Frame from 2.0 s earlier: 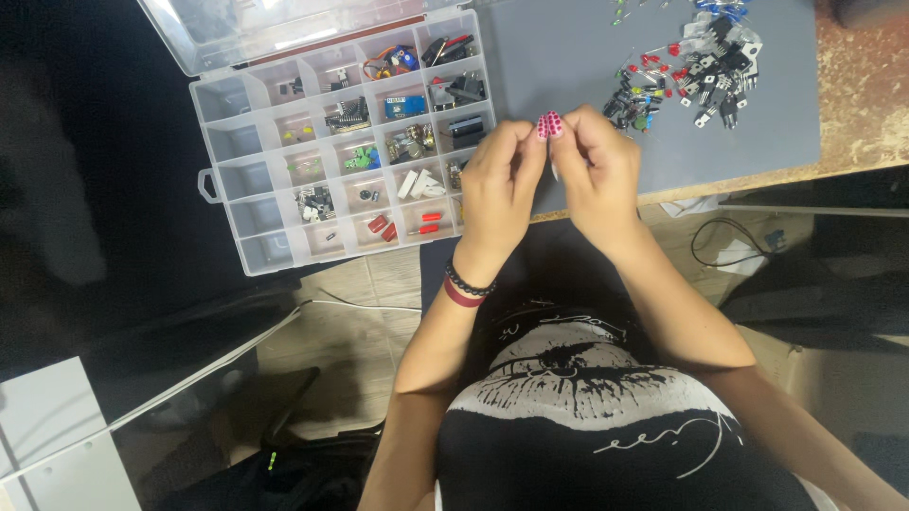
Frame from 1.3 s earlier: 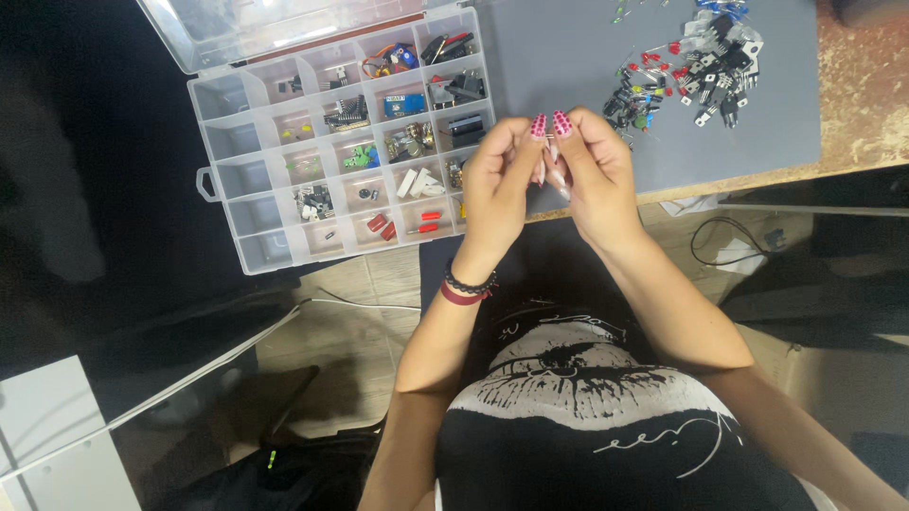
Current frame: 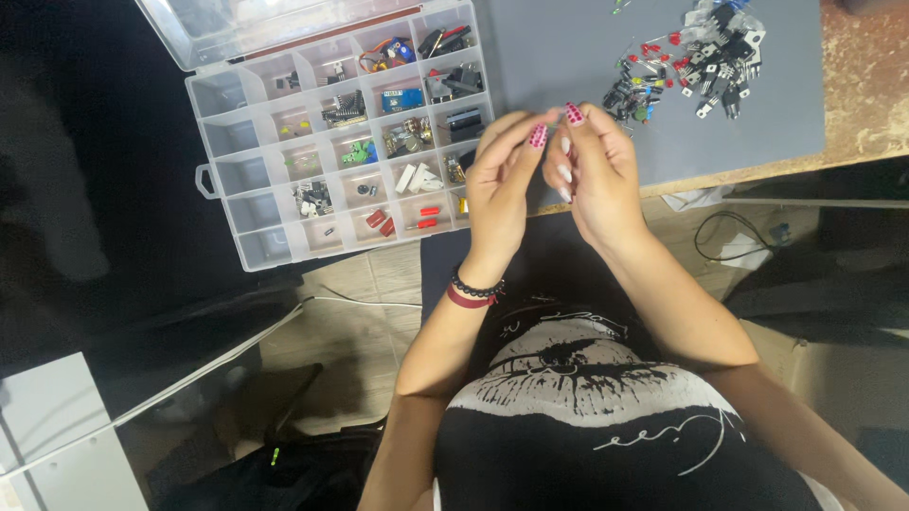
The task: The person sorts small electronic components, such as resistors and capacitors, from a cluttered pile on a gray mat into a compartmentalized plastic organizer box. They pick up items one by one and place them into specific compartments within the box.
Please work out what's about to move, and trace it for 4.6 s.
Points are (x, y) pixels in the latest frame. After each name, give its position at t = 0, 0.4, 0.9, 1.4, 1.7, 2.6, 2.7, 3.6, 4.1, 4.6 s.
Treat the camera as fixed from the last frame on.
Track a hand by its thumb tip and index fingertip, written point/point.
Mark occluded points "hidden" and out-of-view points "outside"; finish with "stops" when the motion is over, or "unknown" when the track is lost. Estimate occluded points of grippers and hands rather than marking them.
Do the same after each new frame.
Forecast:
small green LED with wire leads: (560, 119) hidden hidden hidden hidden hidden hidden hidden hidden (524, 148)
left hand: (533, 137)/(543, 115) (541, 143)/(553, 131) (544, 149)/(556, 141) (521, 140)/(535, 127) (540, 132)/(520, 108) (537, 165)/(537, 132) (536, 164)/(541, 133) (505, 148)/(515, 164) (509, 142)/(500, 169) (503, 144)/(516, 174)
right hand: (571, 113)/(561, 142) (555, 128)/(559, 153) (557, 132)/(561, 158) (550, 140)/(552, 166) (580, 125)/(581, 96) (539, 149)/(536, 154) (534, 147)/(532, 152) (533, 131)/(535, 140) (527, 131)/(527, 165) (529, 136)/(523, 168)

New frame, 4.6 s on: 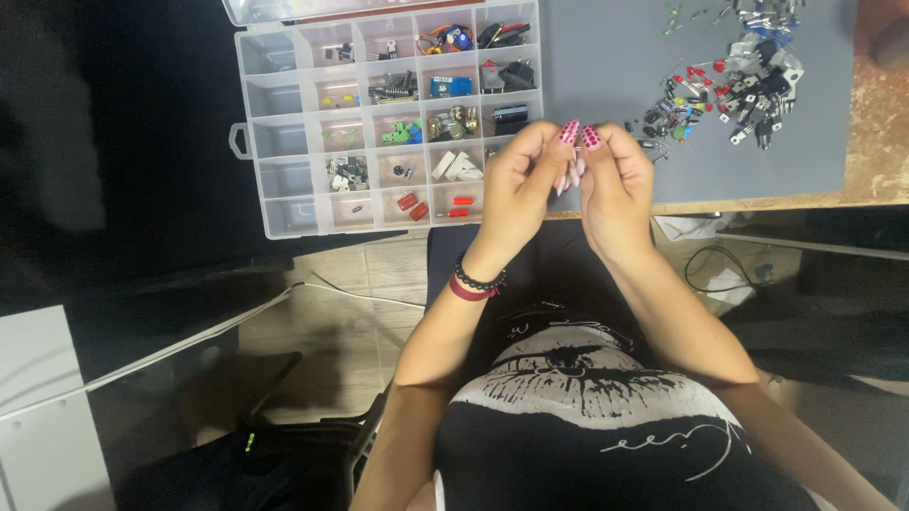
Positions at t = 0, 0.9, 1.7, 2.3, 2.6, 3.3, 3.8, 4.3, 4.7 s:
small green LED with wire leads: (579, 143) hidden hidden hidden hidden (550, 132) (557, 133) (566, 136) (543, 139)
left hand: (564, 135)/(570, 167) (567, 155)/(583, 159) (578, 164)/(587, 139) (498, 121)/(510, 105) (499, 124)/(499, 85) (536, 137)/(513, 80) (546, 142)/(522, 88) (553, 155)/(560, 144) (534, 144)/(543, 162)
right hand: (583, 133)/(573, 163) (570, 156)/(593, 182) (580, 145)/(596, 175) (569, 149)/(556, 189) (556, 150)/(557, 130) (550, 151)/(557, 144) (566, 135)/(559, 141) (577, 128)/(571, 153) (554, 145)/(556, 151)

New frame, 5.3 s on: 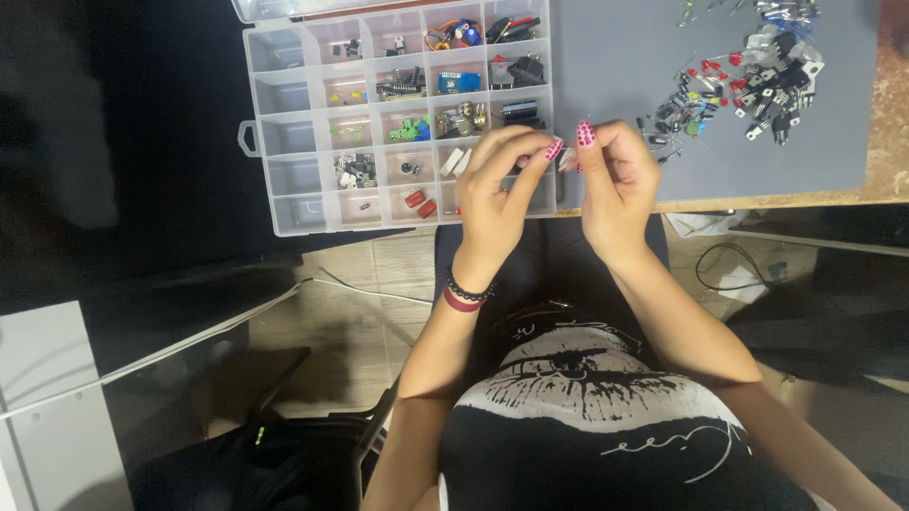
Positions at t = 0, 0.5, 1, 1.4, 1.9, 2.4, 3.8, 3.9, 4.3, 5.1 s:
small green LED with wire leads: (567, 142) (532, 143) (539, 139) (545, 135) (535, 131) (553, 131) (339, 124) (350, 128) hidden hidden
left hand: (546, 149)/(553, 138) (520, 140)/(526, 147) (543, 150)/(547, 124) (523, 145)/(509, 112) (519, 138)/(529, 123) (532, 144)/(545, 142) (333, 130)/(334, 121) (342, 130)/(340, 121) (342, 133)/(337, 127) (373, 160)/(372, 157)
right hand: (585, 130)/(570, 159) (548, 145)/(550, 144) (552, 152)/(538, 169) (562, 146)/(564, 120) (573, 139)/(562, 140) (565, 147)/(569, 119) (584, 127)/(569, 174) (590, 124)/(574, 172) (666, 86)/(666, 108) (687, 4)/(704, 3)

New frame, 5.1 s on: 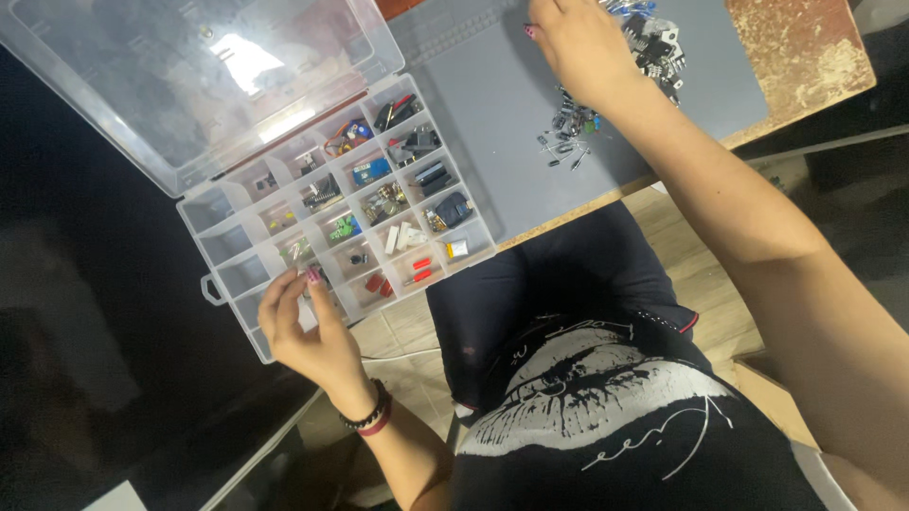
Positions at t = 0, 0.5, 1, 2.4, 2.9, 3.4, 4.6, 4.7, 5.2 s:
small LED with thin wire leads: hidden hidden hidden hidden (494, 123) (480, 154) (469, 164) (475, 158) hidden
left hand: (310, 279)/(308, 275) (388, 238)/(388, 228) (491, 160)/(495, 153) (464, 179)/(469, 165) (453, 156)/(459, 141) (463, 163)/(474, 162) (454, 162)/(466, 175) (450, 162)/(461, 158) (481, 166)/(474, 150)
right hand: (537, 29)/(550, 23) (542, 35)/(547, 40) (559, 57)/(549, 54) unknown

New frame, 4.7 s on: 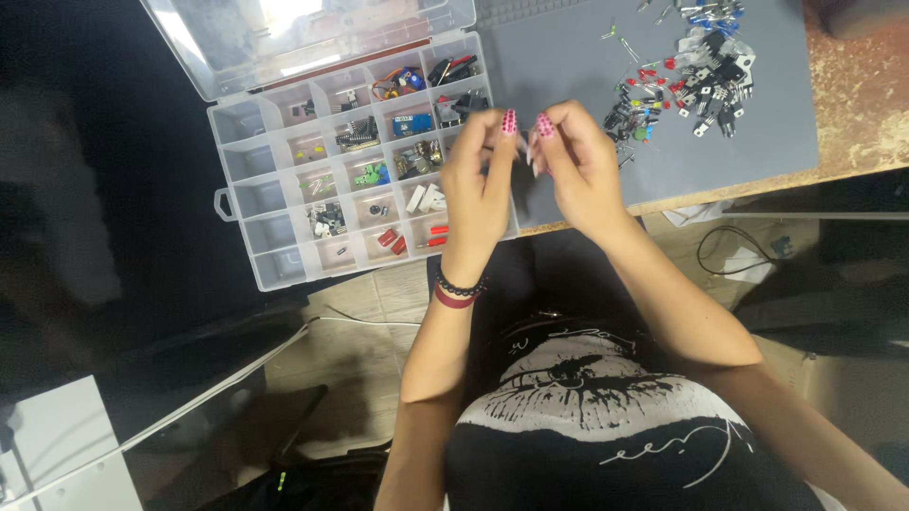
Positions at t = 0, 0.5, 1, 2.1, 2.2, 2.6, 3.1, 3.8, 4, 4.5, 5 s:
small LED with thin wire leads: (530, 132) hidden hidden (540, 145) (540, 144) (530, 148) (518, 152) (519, 161) hidden hidden hidden
left hand: (507, 128)/(519, 127) (537, 140)/(534, 122) (528, 139)/(523, 135) (532, 148)/(539, 150) (533, 150)/(538, 148) (545, 157)/(544, 130) (504, 153)/(508, 133) (530, 174)/(516, 117) (532, 178)/(520, 117) (523, 160)/(536, 188) (539, 167)/(539, 168)
right hand: (546, 127)/(533, 139) (535, 136)/(540, 158) (544, 135)/(522, 156) (557, 146)/(534, 163) (559, 146)/(537, 163) (557, 141)/(533, 157) (536, 151)/(529, 163) (525, 157)/(524, 159) (529, 153)/(530, 160) (541, 152)/(543, 157) (549, 160)/(541, 180)

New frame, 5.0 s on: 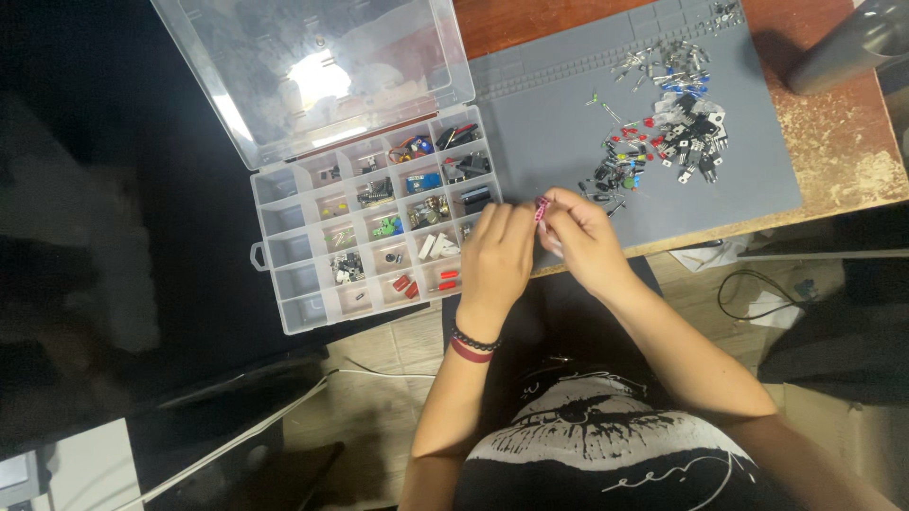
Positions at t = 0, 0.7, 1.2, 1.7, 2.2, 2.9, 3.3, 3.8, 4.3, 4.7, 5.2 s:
left hand: (532, 215)/(534, 216) (533, 206)/(536, 215) (525, 208)/(536, 218) (503, 201)/(522, 213) (511, 211)/(527, 210) (485, 224)/(495, 210) (495, 233)/(496, 221) (488, 228)/(504, 221) (501, 240)/(492, 239) (480, 242)/(484, 239) (487, 245)/(488, 239)
right hand: (544, 209)/(537, 227) (543, 197)/(542, 219) (542, 204)/(538, 230) (567, 189)/(546, 196) (525, 205)/(520, 196) (500, 223)/(521, 171) (507, 221)/(547, 167) (518, 220)/(563, 195) (531, 218)/(573, 196) (514, 225)/(537, 211) (501, 225)/(524, 209)

